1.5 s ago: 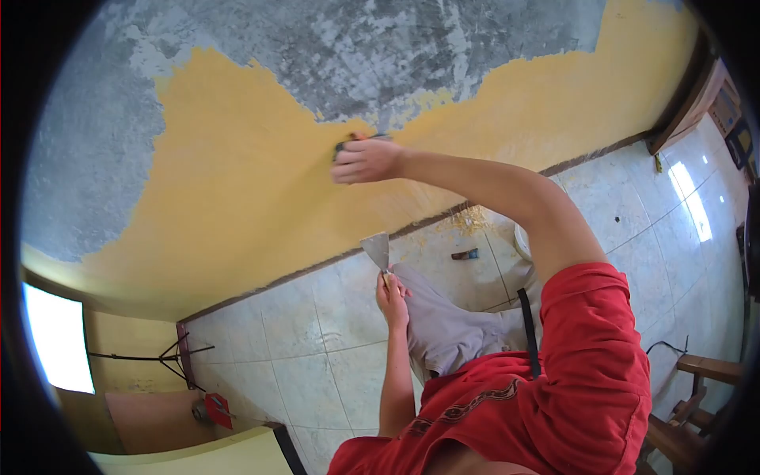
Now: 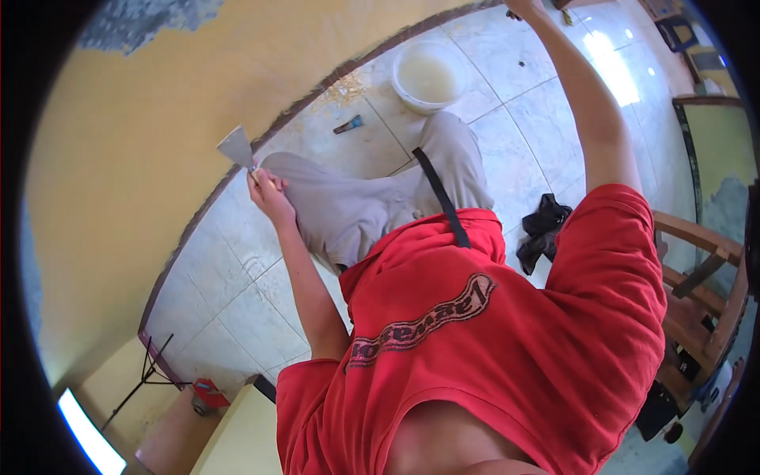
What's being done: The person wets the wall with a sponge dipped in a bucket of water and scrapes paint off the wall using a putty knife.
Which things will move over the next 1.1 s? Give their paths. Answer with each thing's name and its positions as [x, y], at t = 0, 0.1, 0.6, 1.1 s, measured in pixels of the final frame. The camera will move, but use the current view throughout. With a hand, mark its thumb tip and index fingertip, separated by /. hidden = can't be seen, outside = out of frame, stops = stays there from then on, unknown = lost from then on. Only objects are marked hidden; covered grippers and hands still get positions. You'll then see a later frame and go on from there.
metal putty knife: [239, 150] [238, 152] [234, 156] [232, 79]
dark and orange sponge rag: [514, 14] [520, 33] [492, 95] [492, 95]
left hand: [260, 169]/[260, 159] [260, 172]/[259, 161] [257, 176]/[255, 164] [259, 99]/[269, 84]
right hand: outside [498, 6]/[504, 6] [516, 10]/[518, 10] [365, 26]/[370, 33]

